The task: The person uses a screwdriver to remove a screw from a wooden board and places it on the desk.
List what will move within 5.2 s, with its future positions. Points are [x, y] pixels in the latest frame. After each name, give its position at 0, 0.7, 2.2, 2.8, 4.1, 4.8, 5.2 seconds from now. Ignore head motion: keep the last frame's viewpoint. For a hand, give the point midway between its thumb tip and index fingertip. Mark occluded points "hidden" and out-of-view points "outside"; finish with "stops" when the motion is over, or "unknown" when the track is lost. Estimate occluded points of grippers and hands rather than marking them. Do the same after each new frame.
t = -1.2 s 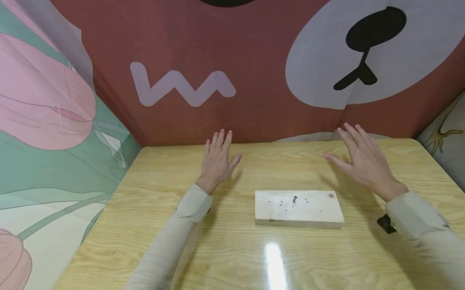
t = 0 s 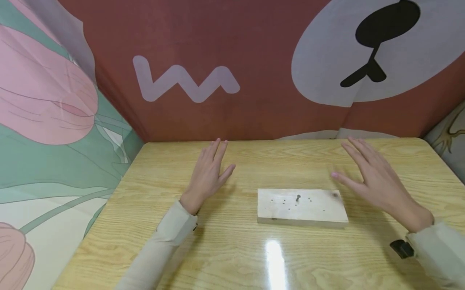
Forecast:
left hand: [233, 153] [227, 165] [214, 182] [212, 190] [204, 202] [201, 208] [198, 207]
right hand: [341, 160] [340, 172] [334, 198] [329, 205] stops

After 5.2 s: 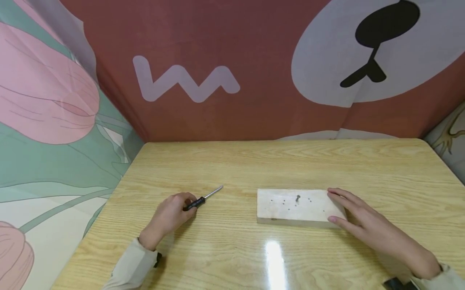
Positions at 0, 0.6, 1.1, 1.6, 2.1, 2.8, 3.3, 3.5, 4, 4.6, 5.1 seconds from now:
black-handled screwdriver: [201, 201] [205, 192] [209, 188] [214, 184] [218, 178] [228, 171] [232, 169] [235, 166] [245, 165] [267, 169] [281, 165]
left hand: [198, 207] [202, 198] [206, 192] [211, 189] [216, 182] [227, 174] [229, 169] [231, 166] [245, 163] [271, 163] [284, 161]

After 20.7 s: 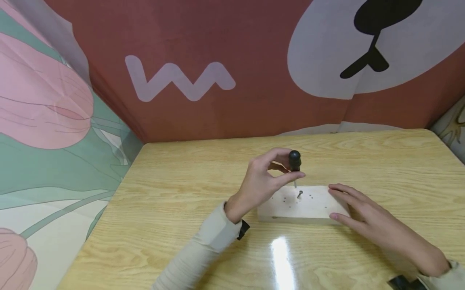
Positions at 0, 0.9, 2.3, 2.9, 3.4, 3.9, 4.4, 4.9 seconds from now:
black-handled screwdriver: [295, 168] [274, 165] [261, 164] [262, 165] [261, 165] [255, 163] [247, 163] [238, 162]
small metal screw: [299, 194] [299, 194] [296, 195] [297, 196] [302, 189] [323, 180] [349, 179] [367, 179]
left hand: [303, 168] [279, 164] [265, 165] [260, 166] [256, 168] [246, 170] [241, 167] [232, 167]
right hand: [330, 202] [317, 196] [299, 196] [300, 196] [307, 189] [330, 185] [357, 185] [374, 182]

